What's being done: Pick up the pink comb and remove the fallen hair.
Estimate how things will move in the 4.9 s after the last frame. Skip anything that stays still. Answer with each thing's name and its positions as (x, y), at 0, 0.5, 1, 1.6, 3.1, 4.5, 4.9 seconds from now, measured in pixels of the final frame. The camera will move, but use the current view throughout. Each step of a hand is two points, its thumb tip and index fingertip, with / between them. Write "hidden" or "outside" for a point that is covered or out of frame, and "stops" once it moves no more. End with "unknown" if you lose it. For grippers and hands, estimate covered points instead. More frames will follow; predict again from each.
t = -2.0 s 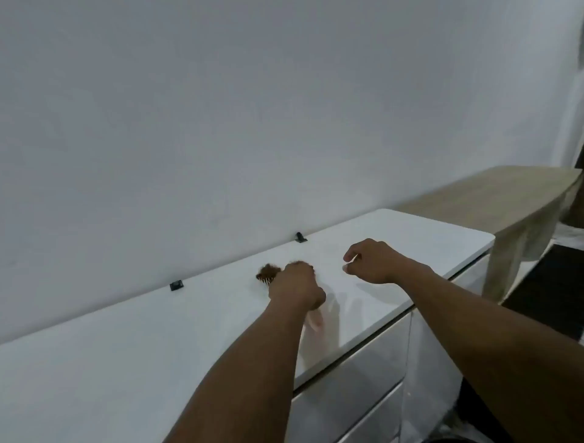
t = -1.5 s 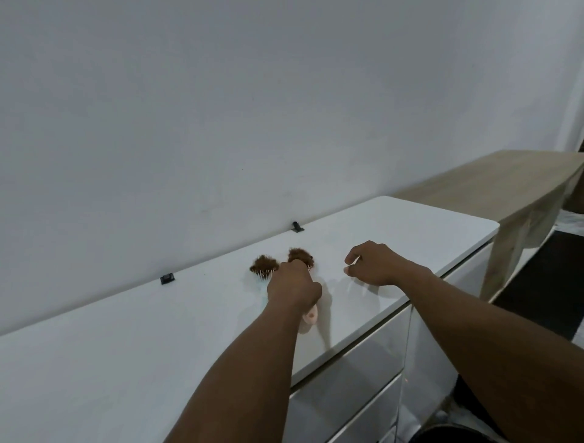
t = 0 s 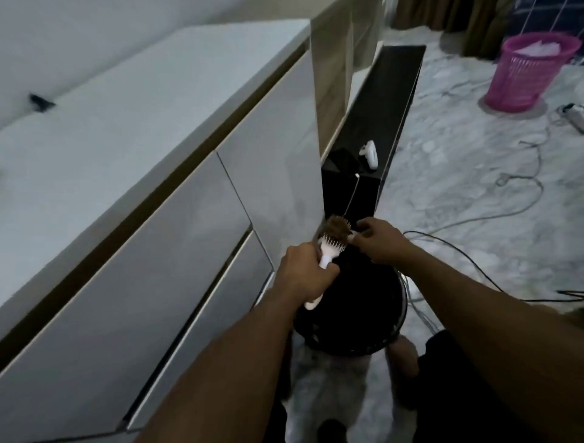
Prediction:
pink hairbrush: (326, 258) (323, 297) (326, 295) (335, 291) (333, 279) stops
brown hair clump: (337, 228) (335, 274) (335, 272) (340, 264) (349, 261) (351, 260) (348, 254)
left hand: (335, 262)/(323, 265) (328, 303)/(321, 302) (333, 295)/(327, 297) (339, 288)/(342, 288) (337, 281)/(335, 283) (332, 277)/(332, 280) (333, 279)/(333, 283)
right hand: (346, 237)/(355, 226) (346, 272)/(350, 271) (343, 272)/(346, 274) (340, 263)/(343, 263) (351, 250)/(349, 256) (344, 260)/(345, 258) (336, 261)/(338, 258)

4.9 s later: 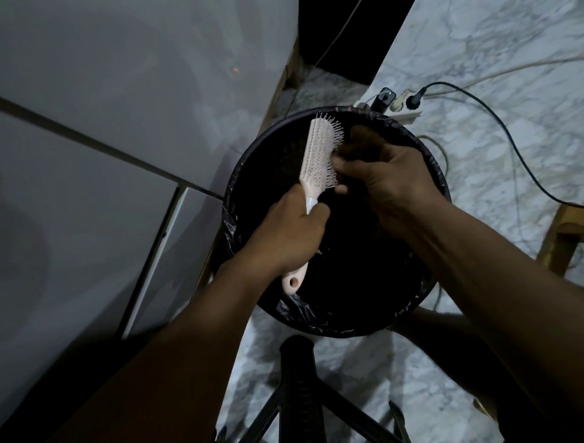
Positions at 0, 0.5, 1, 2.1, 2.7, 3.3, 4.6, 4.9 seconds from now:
pink hairbrush: (310, 199) (298, 200) (323, 209) (320, 216) (306, 222) (313, 226) stops
brown hair clump: (360, 149) (362, 170) hidden hidden hidden hidden hidden hidden
left hand: (321, 204)/(319, 210) (310, 202)/(308, 210) (338, 222)/(337, 224) (331, 225)/(328, 235) (320, 222)/(313, 236) (331, 235)/(319, 247) stops
right hand: (330, 165)/(336, 157) (339, 193)/(350, 181) (343, 136)/(357, 144) (360, 142)/(359, 166) (341, 170)/(353, 161) (328, 172)/(341, 179) (344, 168)/(352, 182) (370, 165)/(363, 180)

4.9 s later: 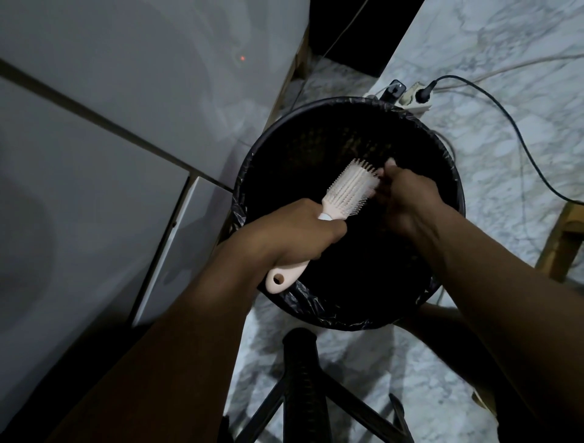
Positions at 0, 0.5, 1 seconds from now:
pink hairbrush: (327, 216) (303, 236) hidden
left hand: (339, 229)/(331, 241) (324, 244)/(310, 256) unknown
right hand: (382, 159)/(374, 174) (377, 184)/(388, 163) unknown

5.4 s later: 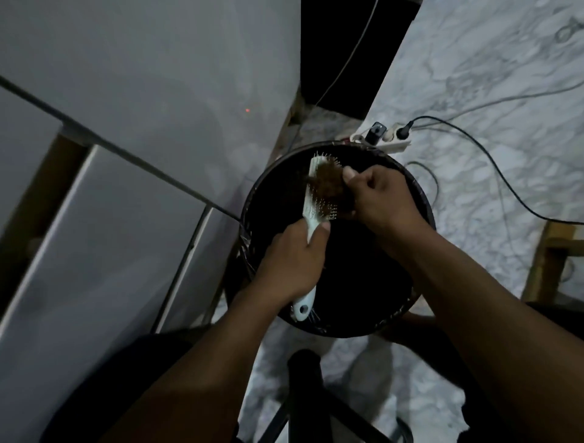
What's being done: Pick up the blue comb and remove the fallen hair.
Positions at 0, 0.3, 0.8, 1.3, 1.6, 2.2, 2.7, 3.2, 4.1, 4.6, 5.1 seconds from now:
brown hair clump: (327, 183) (331, 182) (333, 179) (341, 192) (340, 184) (347, 190) (342, 178) (358, 174) (354, 188) hidden hidden
left hand: (327, 217)/(317, 246) (325, 226)/(319, 248) (331, 215)/(325, 241) (331, 226)/(317, 242) (328, 216)/(315, 241) (334, 216)/(321, 243) (324, 236)/(315, 239) (318, 233)/(310, 239) (317, 231)/(308, 236) (332, 236)/(324, 242) (329, 241)/(324, 249)
right hand: (346, 166)/(355, 190) (315, 189)/(335, 176) (346, 172)/(347, 181) (330, 178)/(337, 185) (346, 171)/(345, 176) (352, 161)/(353, 173) (321, 192)/(328, 182) (342, 180)/(340, 179) (340, 204)/(352, 185) (331, 177)/(341, 174) (334, 166)/(349, 163)

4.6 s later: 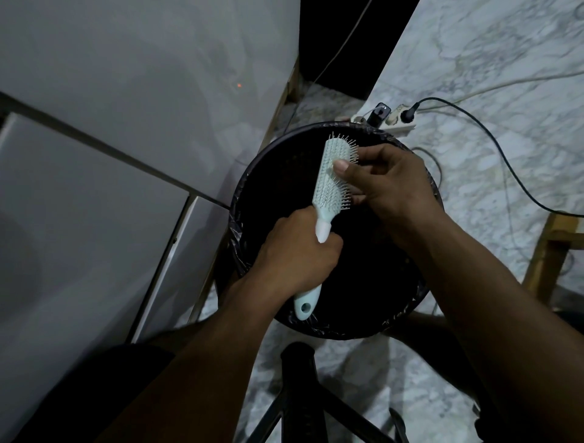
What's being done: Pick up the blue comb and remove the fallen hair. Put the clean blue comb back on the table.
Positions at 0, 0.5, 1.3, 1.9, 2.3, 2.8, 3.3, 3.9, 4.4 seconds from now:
light blue hairbrush: (323, 225) (320, 230) (333, 245) (318, 238) (329, 239) (319, 243) (291, 269) hidden hidden
left hand: (334, 230)/(324, 237) (330, 236)/(324, 246) (344, 256)/(337, 263) (328, 246)/(321, 255) (342, 250)/(337, 255) (328, 254)/(320, 258) (312, 273)/(284, 275) unknown
right hand: (334, 164)/(345, 160) (339, 151)/(353, 147) (363, 164)/(367, 182) (349, 169)/(357, 172) (350, 170)/(348, 178) (384, 174)/(371, 200) (377, 249)/(375, 236) unknown

